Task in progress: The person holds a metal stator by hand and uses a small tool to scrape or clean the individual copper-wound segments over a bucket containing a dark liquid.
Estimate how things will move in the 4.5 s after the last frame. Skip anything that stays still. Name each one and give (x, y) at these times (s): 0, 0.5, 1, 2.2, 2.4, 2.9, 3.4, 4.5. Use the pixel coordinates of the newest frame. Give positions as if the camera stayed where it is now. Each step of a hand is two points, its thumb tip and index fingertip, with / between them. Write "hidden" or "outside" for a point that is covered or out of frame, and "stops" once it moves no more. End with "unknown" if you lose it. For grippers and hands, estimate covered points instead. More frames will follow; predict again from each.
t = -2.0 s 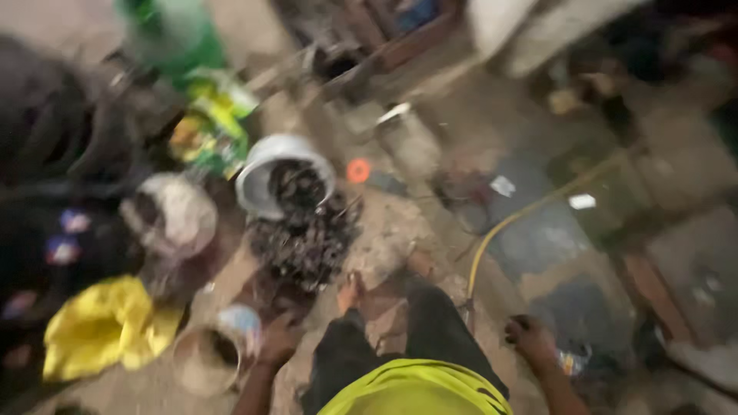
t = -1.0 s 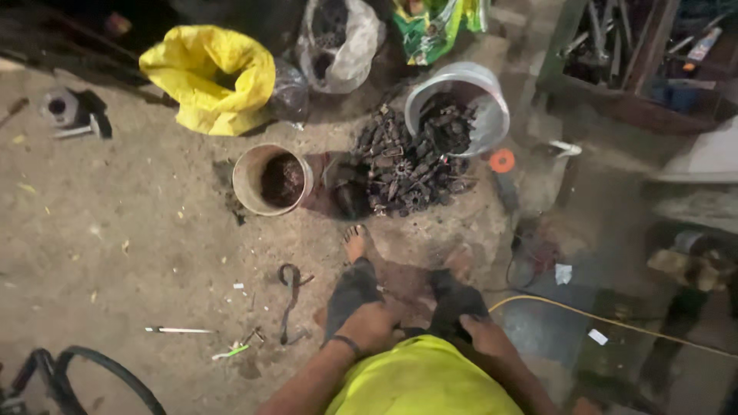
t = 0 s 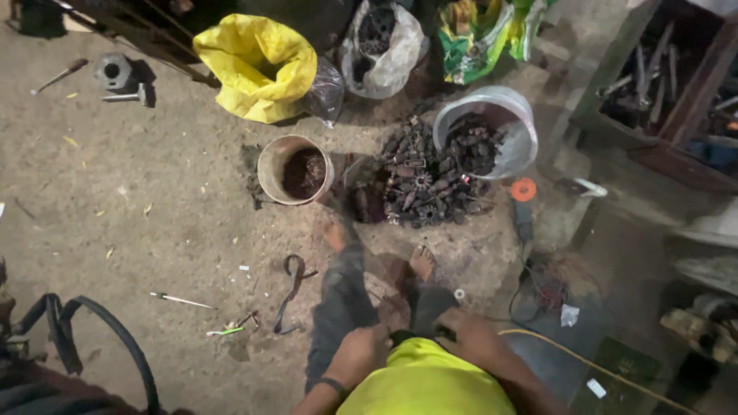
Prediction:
left hand: (390, 342)/(386, 338) (339, 311)/(339, 313) (334, 342)/(337, 339) (323, 241)/(316, 234) (320, 259)/(318, 247) (328, 222)/(329, 211) (337, 237)/(339, 232) (338, 222)/(342, 201)
right hand: (440, 343)/(439, 326) (397, 318)/(402, 317) (370, 310)/(377, 307) (380, 214)/(388, 205) (381, 204)/(388, 197) (389, 199)/(395, 194) (400, 219)/(401, 211) (358, 206)/(358, 201)

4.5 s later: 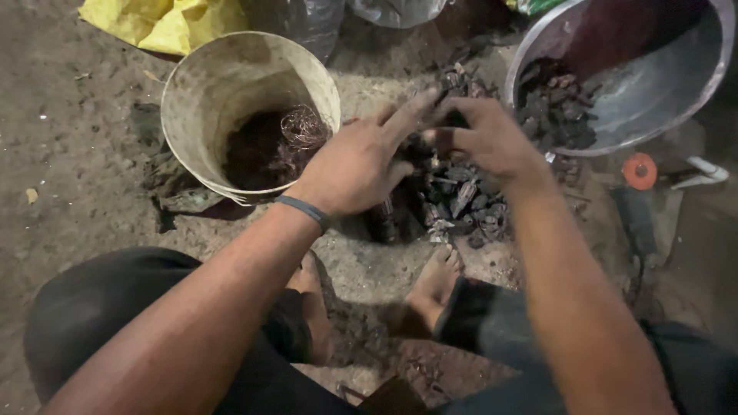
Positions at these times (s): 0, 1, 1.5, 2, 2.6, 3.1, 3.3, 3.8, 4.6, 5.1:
round metal stator with copper windings: (511, 148) (511, 148) (511, 148) (509, 155) (504, 125) (450, 214) (434, 203) outside outside outside
left hand: (401, 170)/(421, 100) (285, 147)/(283, 145) (318, 151)/(314, 142) (323, 150)/(315, 138) (344, 143)/(339, 131) (404, 164)/(406, 129) (391, 156)/(396, 144) (341, 100)/(345, 92) (323, 104)/(328, 62) (297, 74)/(303, 43)
right hand: (437, 138)/(430, 131) (426, 196)/(435, 192) (460, 175)/(467, 179) (494, 162)/(494, 168) (506, 115)/(502, 113) (458, 139)/(456, 131) (445, 132)/(449, 134) (394, 78)/(390, 61) (376, 79)/(372, 36) (395, 78)/(368, 35)

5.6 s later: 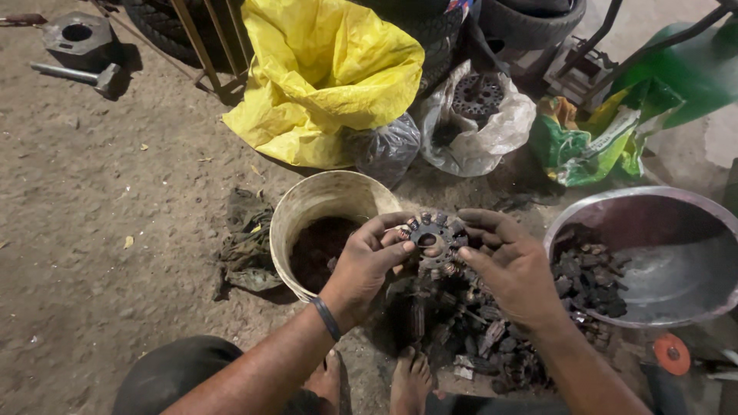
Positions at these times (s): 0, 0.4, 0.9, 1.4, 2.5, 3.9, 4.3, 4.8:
round metal stator with copper windings: (432, 240) (429, 239) (426, 242) (425, 243) (426, 249) (371, 199) (381, 209) (377, 219)
left hand: (409, 245)/(414, 223) (408, 245)/(410, 227) (411, 250)/(409, 226) (409, 249)/(408, 225) (415, 260)/(416, 236) (368, 192)/(370, 166) (373, 205)/(378, 197) (399, 212)/(404, 224)
right hand: (460, 253)/(463, 214) (455, 252)/(457, 221) (443, 258)/(466, 212) (463, 245)/(465, 226) (452, 259)/(456, 256) (393, 351)/(392, 337) (374, 293)/(377, 280) (388, 288)/(390, 272)

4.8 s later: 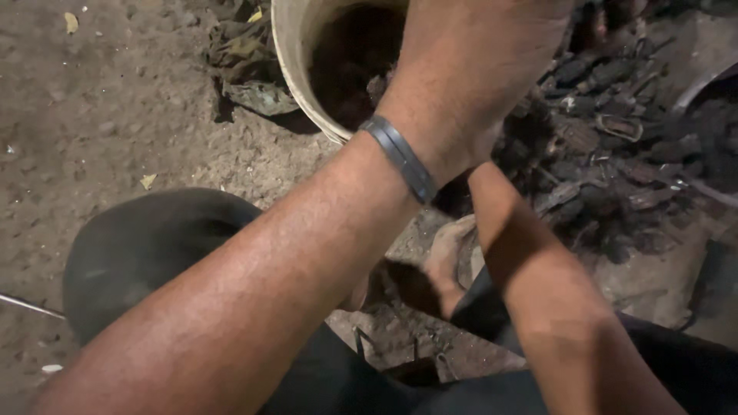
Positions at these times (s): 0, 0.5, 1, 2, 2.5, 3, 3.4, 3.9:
round metal stator with copper windings: outside (522, 3) outside (636, 36) (632, 37) (618, 36) (612, 37) (623, 63)
orange-handled scissors: hidden (732, 82) hidden hidden hidden hidden hidden outside
left hand: outside/(570, 8) outside outside (675, 35)/outside (662, 45)/outside (646, 29)/outside (641, 30)/outside (641, 36)/(633, 16)
right hand: (441, 126)/(449, 102) (643, 123)/(663, 74) outside outside (727, 126)/(697, 109) (727, 102)/(680, 93) outside (644, 124)/(648, 100)

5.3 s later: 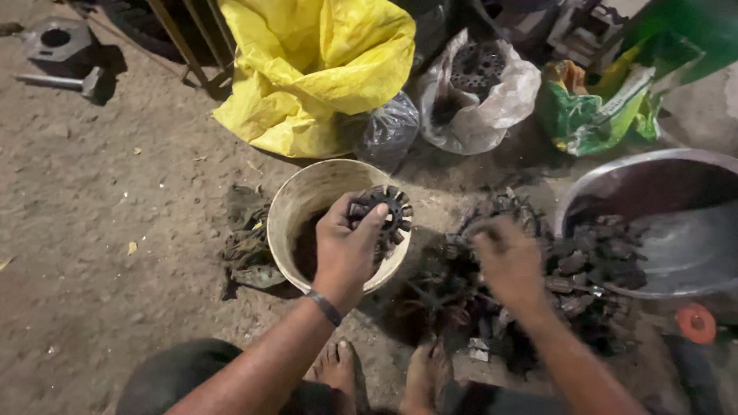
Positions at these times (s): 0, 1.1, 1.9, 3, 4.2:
round metal stator with copper windings: (381, 217) (399, 229) stops
left hand: (384, 207)/(383, 202) (401, 219)/(400, 211) stops
right hand: (481, 242)/(479, 233) (469, 247)/(475, 242) (445, 263)/(447, 235) (448, 263)/(444, 255) (476, 247)/(475, 237)

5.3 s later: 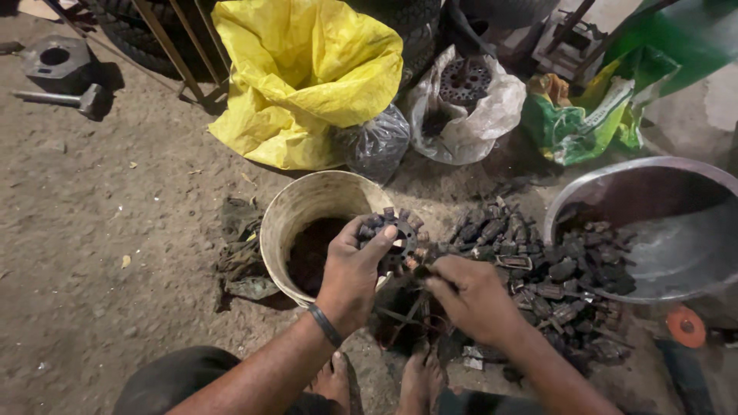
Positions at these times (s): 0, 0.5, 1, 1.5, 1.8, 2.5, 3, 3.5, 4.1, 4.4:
right hand: (435, 280)/(439, 274) (444, 277)/(447, 274) (445, 278)/(448, 270) (433, 272)/(436, 266) (429, 274)/(436, 267) (454, 262)/(460, 255) (459, 251)/(465, 237) (441, 274)/(437, 259) (451, 290)/(451, 274) (428, 281)/(425, 262)

